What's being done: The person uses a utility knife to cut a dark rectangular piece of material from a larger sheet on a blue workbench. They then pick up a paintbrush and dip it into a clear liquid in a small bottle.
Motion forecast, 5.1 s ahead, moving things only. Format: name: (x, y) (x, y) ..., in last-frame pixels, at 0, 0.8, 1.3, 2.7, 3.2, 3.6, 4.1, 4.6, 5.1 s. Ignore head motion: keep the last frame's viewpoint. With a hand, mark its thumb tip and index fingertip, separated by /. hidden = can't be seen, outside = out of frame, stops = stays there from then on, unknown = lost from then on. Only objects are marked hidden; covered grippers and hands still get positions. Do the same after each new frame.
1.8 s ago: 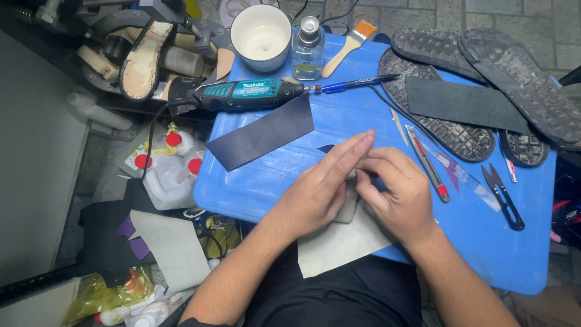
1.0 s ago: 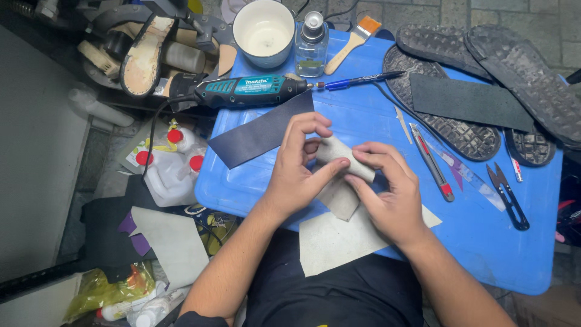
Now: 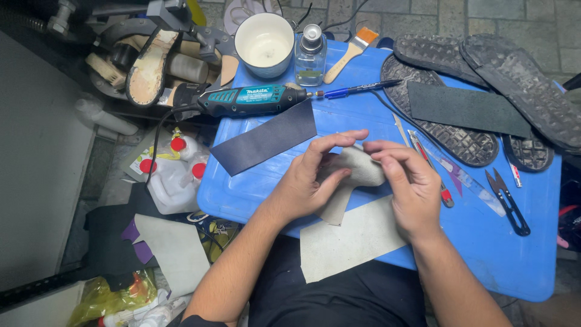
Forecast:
beige leather piece with a darker end: (350, 175) (351, 184) (342, 180) (342, 165) (336, 152) (327, 148) stops
beige leather piece: (359, 237) (359, 237) (359, 237) (359, 217) (336, 202) (348, 202) stops
wooden paintbrush with orange bristles: (350, 54) (350, 54) (350, 54) (350, 54) (350, 54) (350, 54) (385, 39) (408, 171) (396, 172)
left hand: (347, 172)/(349, 139) (345, 171)/(356, 130) (352, 162)/(342, 125) (356, 228)/(351, 193) (297, 178)/(297, 165) (252, 163)/(244, 148) (241, 162)/(239, 155) (358, 171)/(363, 161) (347, 156)/(356, 159)
right hand: (379, 164)/(374, 156) (388, 158)/(391, 141) (382, 162)/(381, 150) (379, 223)/(376, 206) (362, 209)/(358, 192) (365, 104)/(352, 91) (380, 48)/(379, 34) (405, 164)/(409, 155) (404, 164)/(394, 162)

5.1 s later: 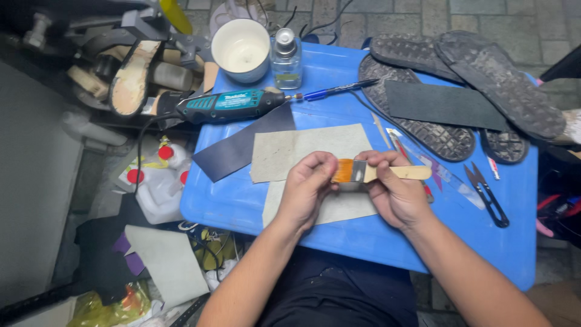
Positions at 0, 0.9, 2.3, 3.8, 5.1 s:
wooden paintbrush with orange bristles: (378, 173) (339, 191) (313, 183) (309, 180) (368, 132)
red and silver utility knife: (405, 156) (405, 156) (397, 155) (320, 174) hidden
left hand: (329, 159)/(339, 161) (338, 173)/(337, 153) (328, 172)/(329, 162) (322, 166)/(320, 158) (296, 56)/(271, 29)
right hand: (385, 164)/(376, 162) (345, 197)/(348, 188) (397, 162)/(399, 147) (328, 175)/(324, 151) (387, 127)/(362, 124)

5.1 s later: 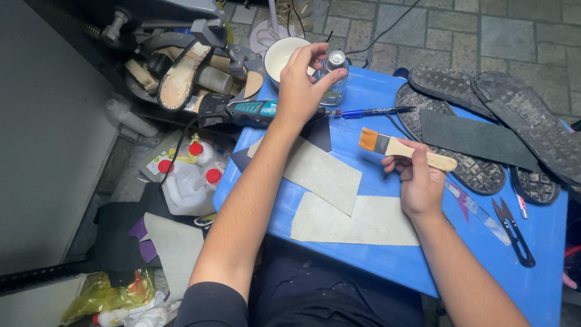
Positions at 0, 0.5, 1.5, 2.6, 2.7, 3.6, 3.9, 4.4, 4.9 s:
left hand: (344, 72)/(326, 46) (345, 66)/(334, 52) (345, 71)/(333, 56) (345, 71)/(334, 56) (345, 71)/(334, 56) (345, 72)/(336, 55) stops
right hand: (422, 147)/(397, 142) (436, 142)/(404, 139) (432, 142)/(400, 140) (429, 140)/(398, 140) stops

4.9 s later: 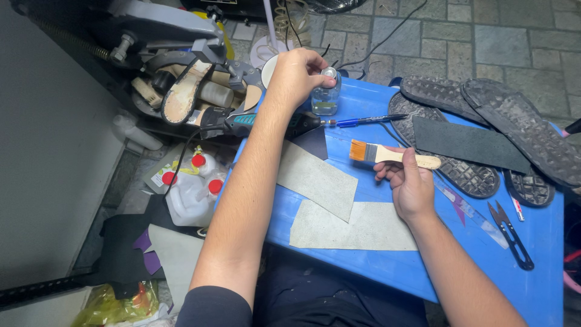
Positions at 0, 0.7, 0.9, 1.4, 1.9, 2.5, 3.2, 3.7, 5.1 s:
beige leather piece with a darker end: (309, 178) (309, 178) (309, 178) (309, 178) (309, 178) (315, 181) (318, 190) (320, 191) (324, 200)
wooden paintbrush with orange bristles: (392, 156) (379, 77) (373, 70) (376, 61) (370, 63) stops
dark navy leather strip: (312, 144) (312, 144) (312, 144) (312, 144) (312, 144) (284, 159) (284, 171) (272, 181) (260, 191)
left hand: (332, 84)/(324, 66) (286, 95)/(277, 82) (248, 147)/(248, 143) (280, 178)/(279, 174) (278, 176)/(276, 174) (310, 171)/(300, 146) (314, 167)/(307, 151) (306, 169)/(298, 157) (315, 173)/(302, 167)
right hand: (413, 149)/(385, 151) (392, 70)/(372, 72) (382, 60)/(367, 66) (379, 50)/(382, 47) (373, 51)/(379, 57) (375, 48)/(378, 53) (375, 45)/(374, 53) (380, 45)/(374, 53) (374, 47)/(377, 54)

